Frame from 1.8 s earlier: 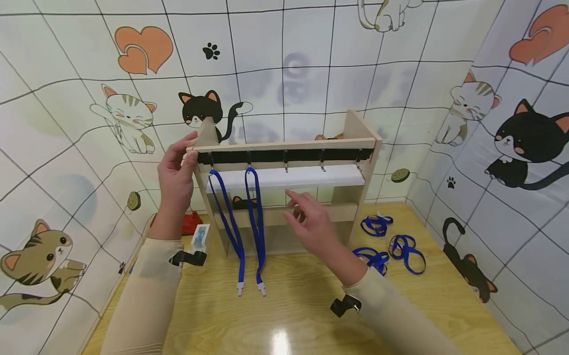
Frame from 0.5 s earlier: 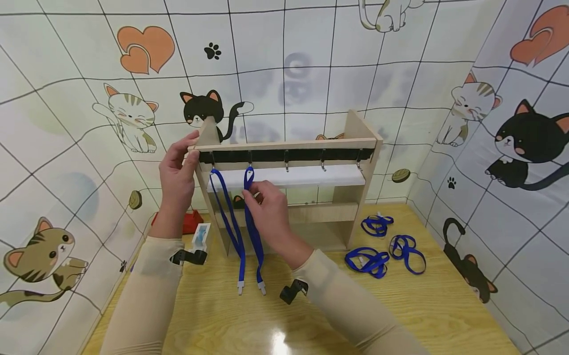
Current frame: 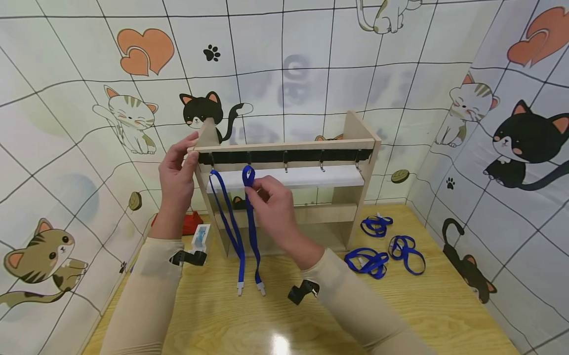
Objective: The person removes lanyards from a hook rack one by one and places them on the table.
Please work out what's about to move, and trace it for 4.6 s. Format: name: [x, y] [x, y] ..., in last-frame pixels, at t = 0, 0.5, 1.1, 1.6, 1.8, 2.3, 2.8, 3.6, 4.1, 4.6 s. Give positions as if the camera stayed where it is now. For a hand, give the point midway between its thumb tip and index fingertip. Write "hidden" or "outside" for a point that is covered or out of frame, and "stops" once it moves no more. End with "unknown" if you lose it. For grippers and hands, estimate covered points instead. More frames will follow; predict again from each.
blue lanyard: [252, 229] [268, 222] [313, 205] [331, 207] [331, 207] [317, 223] [313, 241] [320, 268] [315, 276] [315, 281]
right hand: [249, 191] [274, 184] [321, 174] [342, 172] [339, 175] [323, 192] [327, 210] [337, 241] [332, 252] [323, 265]

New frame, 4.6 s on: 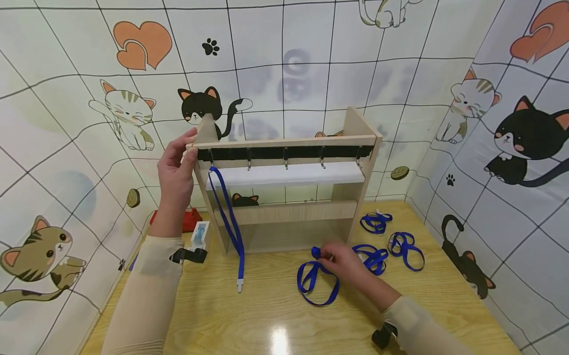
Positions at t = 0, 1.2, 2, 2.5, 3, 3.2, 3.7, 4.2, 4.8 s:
blue lanyard: [317, 279] [300, 283] stops
blue lanyard: [231, 226] [231, 226] [229, 229] [228, 236] [219, 232] [223, 231] [237, 235] [263, 223] [268, 234]
right hand: [323, 262] [293, 242] [219, 192] [208, 194] [212, 192] [219, 190] [238, 183] [264, 178] [272, 187]

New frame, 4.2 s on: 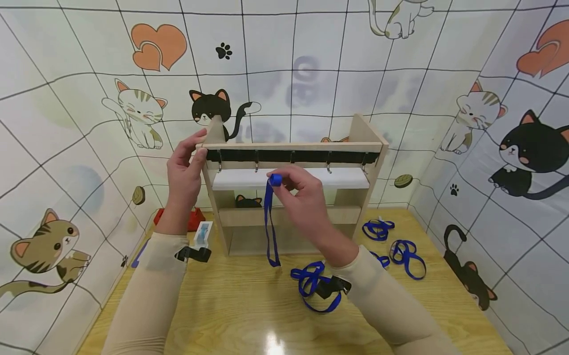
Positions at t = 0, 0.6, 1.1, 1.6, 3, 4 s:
blue lanyard: [269, 224] [274, 235] [261, 253] [253, 265] [257, 280] [255, 278]
right hand: [272, 180] [280, 189] [263, 210] [264, 226] [270, 281] [263, 282]

